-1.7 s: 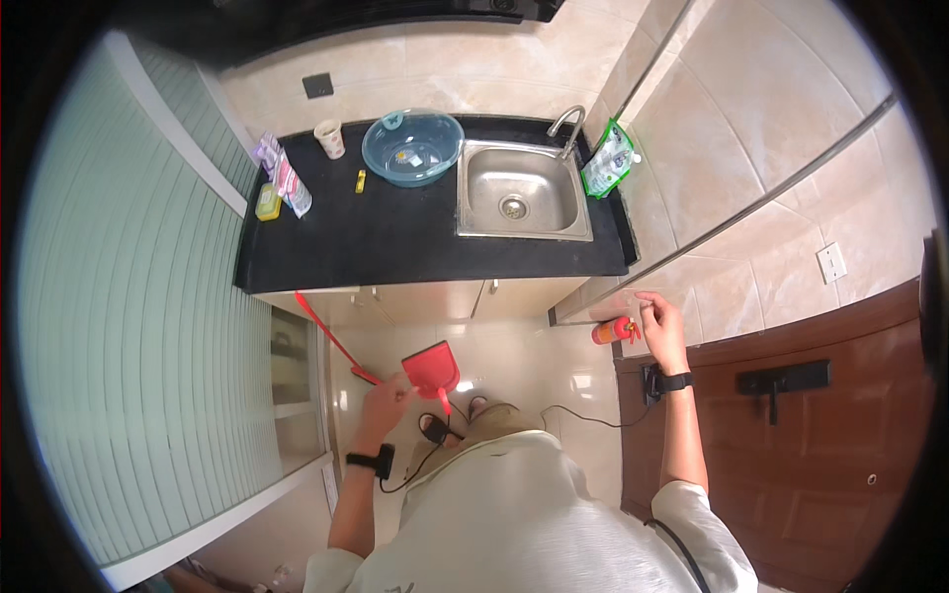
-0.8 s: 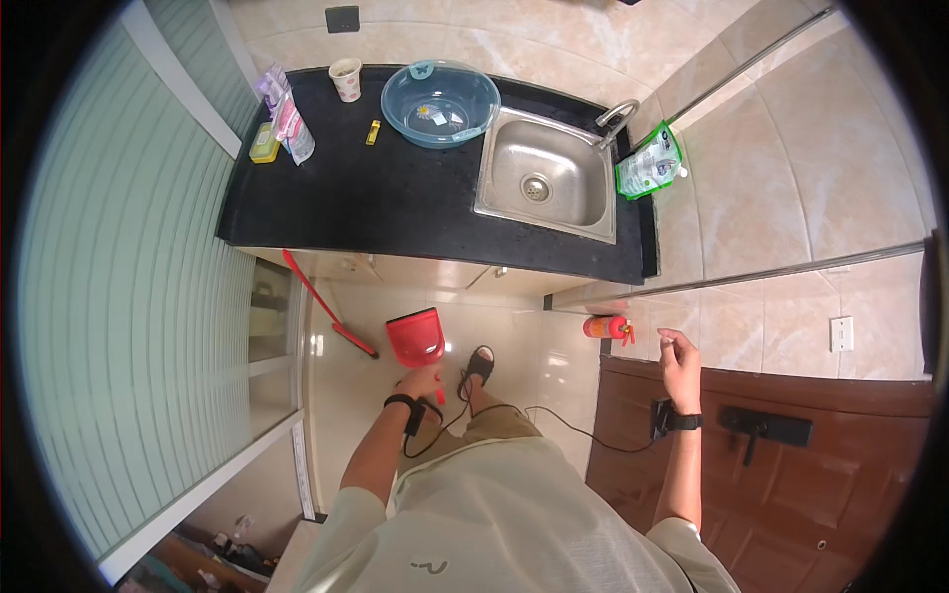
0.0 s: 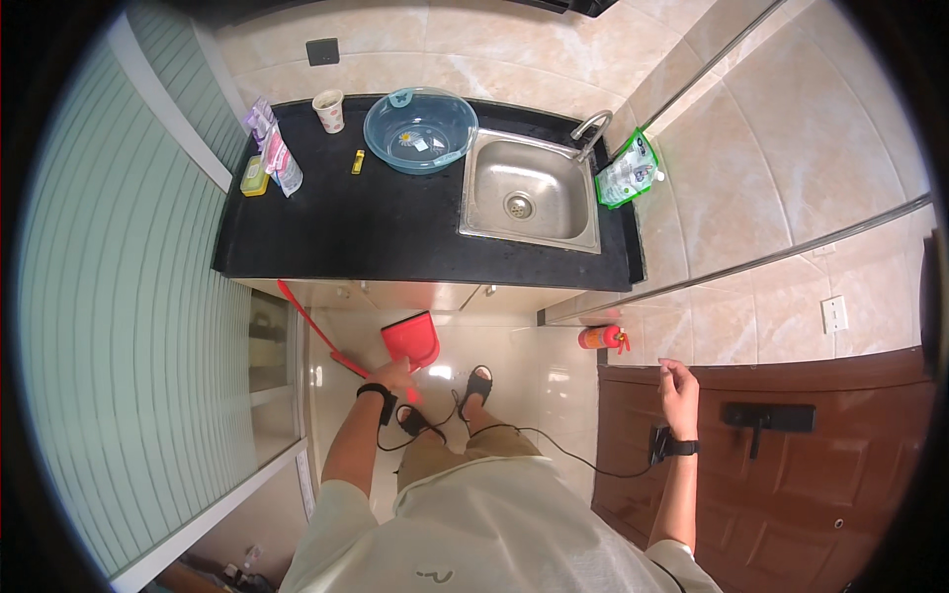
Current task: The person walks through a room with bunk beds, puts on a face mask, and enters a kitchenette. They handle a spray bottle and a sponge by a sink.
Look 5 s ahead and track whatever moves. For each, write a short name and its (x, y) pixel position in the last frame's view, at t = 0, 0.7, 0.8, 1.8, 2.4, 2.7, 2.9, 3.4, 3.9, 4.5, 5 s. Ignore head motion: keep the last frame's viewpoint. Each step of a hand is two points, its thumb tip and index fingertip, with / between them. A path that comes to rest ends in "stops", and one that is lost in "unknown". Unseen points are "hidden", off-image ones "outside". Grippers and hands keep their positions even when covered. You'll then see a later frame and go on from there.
green and white spouted detergent pouch: (627, 170) (627, 170) (627, 170) (632, 176) (624, 198) (611, 234) (552, 259) (383, 291) (281, 186) (308, 155) (307, 154)
left hand: (416, 380)/(406, 361) (392, 345)/(384, 348) (387, 348)/(380, 354) (324, 343)/(326, 359) (325, 318)/(322, 335) (338, 290)/(334, 294) (374, 291)/(364, 266) (359, 289)/(361, 275) (271, 185)/(269, 200) (295, 158)/(297, 164) (296, 199)/(288, 193)
right hand: (664, 364)/(659, 360) (659, 333)/(657, 322) (660, 326)/(658, 316) (635, 173)/(648, 175) (646, 192)/(652, 192) (635, 227)/(639, 224) (591, 256)/(590, 246) (432, 252)/(421, 223) (515, 288)/(513, 268) (557, 353)/(558, 336) (549, 345)/(548, 329)

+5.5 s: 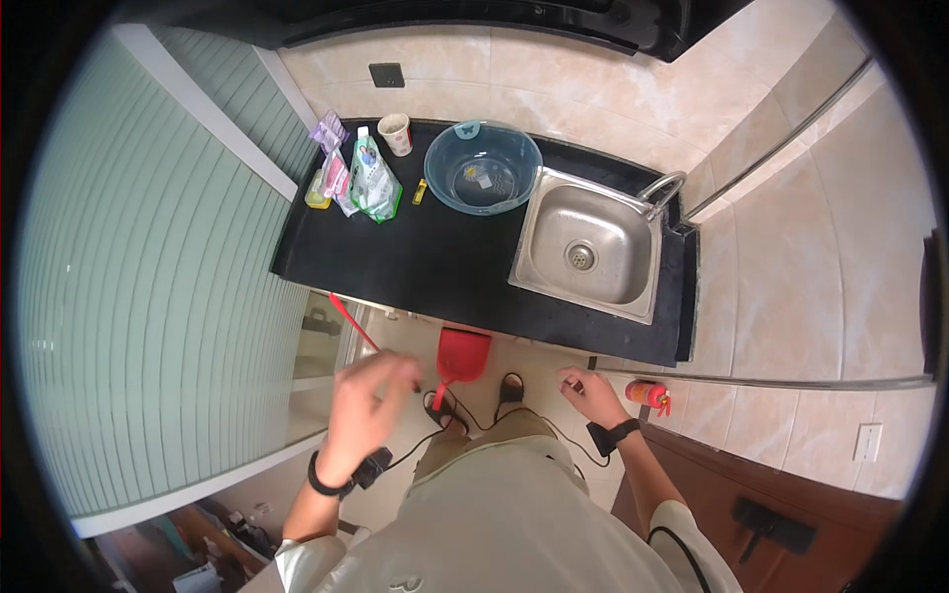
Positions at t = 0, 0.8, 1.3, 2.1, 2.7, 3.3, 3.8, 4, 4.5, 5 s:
pink and white pouch: (338, 182) (338, 182) (338, 182) (338, 182) (338, 182) (338, 182) (357, 180) (326, 207) (289, 335) (409, 512)
left hand: (405, 366)/(409, 362) outside outside outside (182, 561)/(171, 550) (327, 196)/(319, 186) (340, 178)/(340, 183) (307, 188)/(309, 192) (264, 327)/(268, 329) (397, 496)/(405, 495)
right hand: (563, 383)/(563, 371) (533, 456)/(534, 444) (525, 483)/(526, 471) (511, 426)/(512, 415) (457, 427)/(465, 417) (474, 499)/(484, 491) (497, 541)/(506, 535) (512, 512)/(520, 504) (428, 441)/(451, 415) (433, 521)/(446, 507)

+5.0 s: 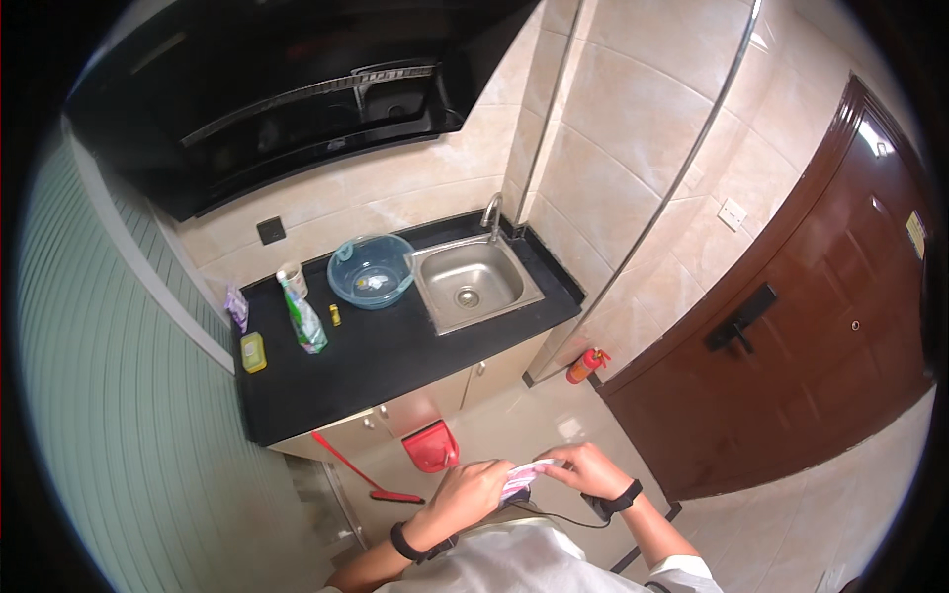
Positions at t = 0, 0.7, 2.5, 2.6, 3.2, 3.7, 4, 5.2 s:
pink and white pouch: (522, 477) (611, 394) (527, 230) stops
left hand: (503, 469)/(507, 466) (557, 397)/(552, 372) (480, 354)/(483, 371) (479, 365)/(481, 382) (473, 519)/(471, 522) (445, 573)/(442, 572) (402, 544)/(398, 544) (361, 471)/(359, 473)
right hand: (541, 469)/(538, 457) (623, 387)/(618, 390) (537, 267)/(537, 254) (543, 277)/(537, 261) (509, 353)/(493, 352) (471, 405)/(454, 411) (443, 401)/(428, 406) (461, 377)/(448, 377)

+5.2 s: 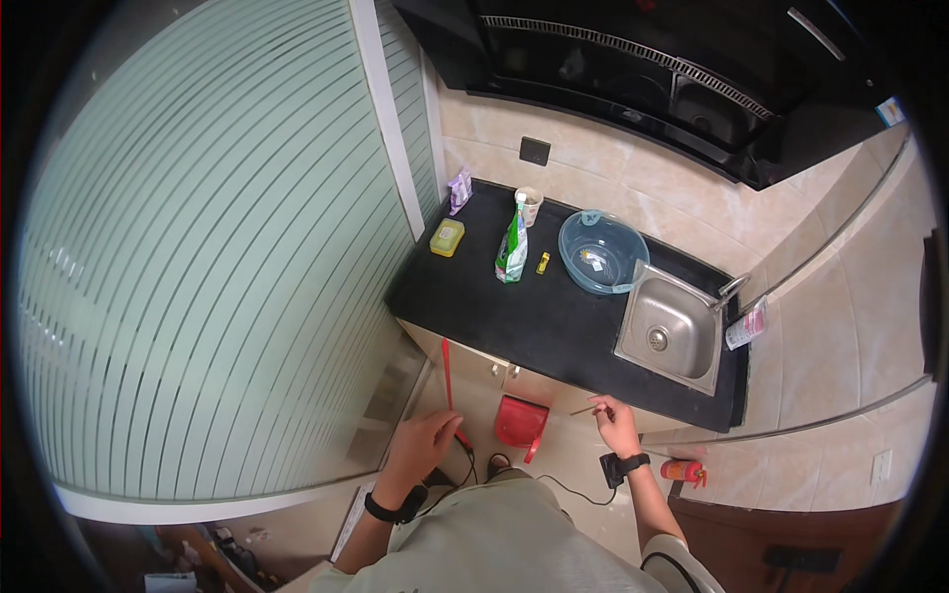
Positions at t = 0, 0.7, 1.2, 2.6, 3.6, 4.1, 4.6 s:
yellow soap box: (446, 237) (446, 237) (446, 239) (453, 281) (661, 560) (689, 561) (751, 440)
left hand: (458, 419)/(454, 417) (440, 314)/(438, 299) (461, 258)/(444, 244) (455, 302)/(448, 275) (622, 557)/(654, 536) (657, 561)/(686, 547) (731, 449)/(751, 425)
right hand: (602, 408)/(592, 399) (609, 453)/(601, 438) (585, 539)/(584, 525) (576, 551)/(580, 533) (640, 574)/(672, 538) (664, 576)/(692, 558) (725, 468)/(748, 461)

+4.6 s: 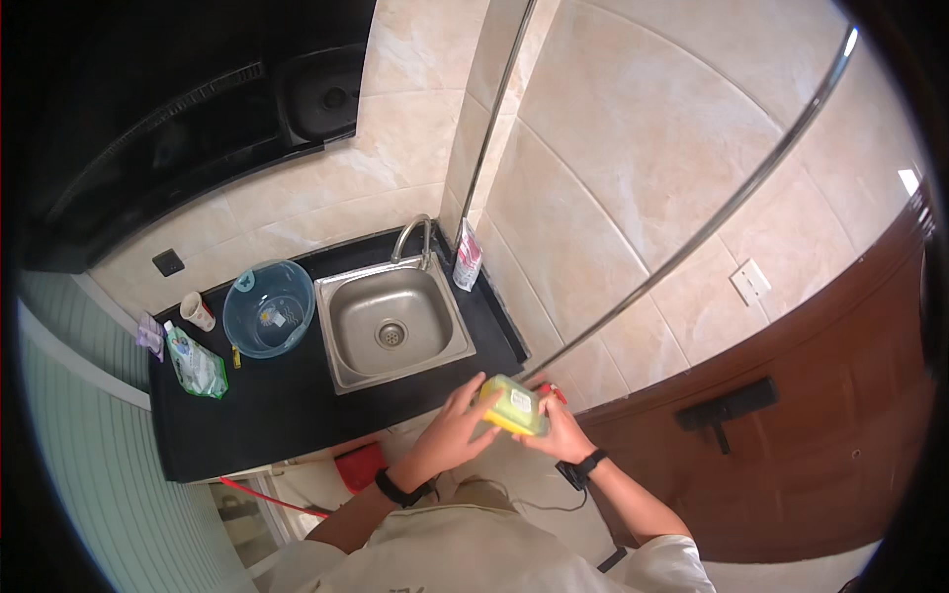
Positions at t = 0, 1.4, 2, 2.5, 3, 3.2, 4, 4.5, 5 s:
green and white spouted detergent pouch: (196, 363) (196, 363) (196, 363) (196, 363) (196, 363) (196, 363) (196, 363) (206, 371) (168, 360)
yellow soap box: (512, 405) (475, 306) stops
left hand: (495, 427)/(500, 389) (449, 350)/(438, 337) (425, 427)/(422, 435) outside outside outside (201, 436)/(181, 420) (199, 344)/(194, 347) (155, 342)/(158, 344)
right hand: (518, 435)/(544, 409) (471, 331)/(475, 327) (446, 366)/(434, 358) (406, 491)/(389, 498) (381, 538)/(360, 542) (353, 538)/(335, 542) (386, 507)/(368, 498) (396, 576)/(386, 565) (408, 582)/(400, 571)

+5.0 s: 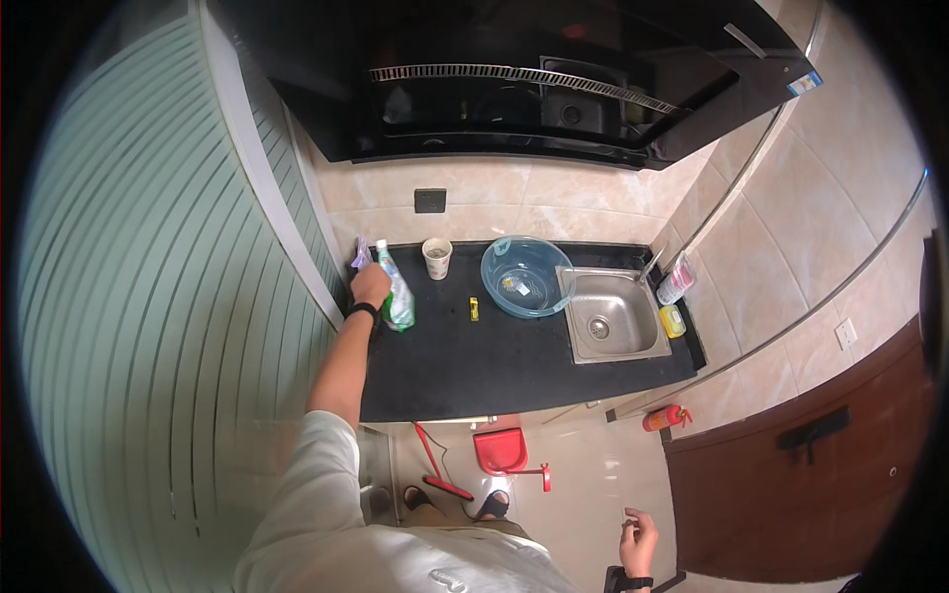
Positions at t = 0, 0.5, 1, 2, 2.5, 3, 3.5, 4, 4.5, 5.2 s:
green and white spouted detergent pouch: (394, 292) (369, 298) stops
left hand: (386, 270)/(384, 273) (357, 276)/(351, 279) (417, 294)/(406, 309) (428, 537)/(428, 535) (487, 563)/(487, 557) (643, 517)/(641, 508) (625, 477)/(620, 473) (532, 456)/(529, 452) (507, 473)/(501, 469) (548, 488)/(539, 488)
right hand: (631, 523)/(628, 513) (627, 506)/(623, 494) (630, 490)/(623, 478) (638, 532)/(630, 525) (667, 536)/(666, 531) (705, 543)/(703, 540) (694, 498)/(691, 492) (665, 415)/(662, 404) (582, 329)/(582, 319) (548, 304)/(544, 310)

